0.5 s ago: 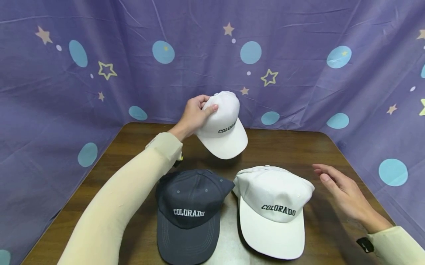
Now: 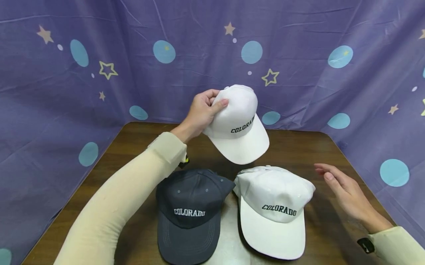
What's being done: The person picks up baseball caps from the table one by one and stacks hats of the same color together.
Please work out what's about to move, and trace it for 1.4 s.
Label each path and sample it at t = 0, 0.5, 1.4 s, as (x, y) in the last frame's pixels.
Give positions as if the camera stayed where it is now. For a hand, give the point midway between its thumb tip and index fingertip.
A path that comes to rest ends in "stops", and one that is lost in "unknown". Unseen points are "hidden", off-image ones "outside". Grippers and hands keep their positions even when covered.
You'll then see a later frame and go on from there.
white baseball cap: (237, 124) (251, 134) (275, 168)
left hand: (223, 99) (239, 104) (270, 133)
right hand: (316, 170) (319, 168) (322, 164)

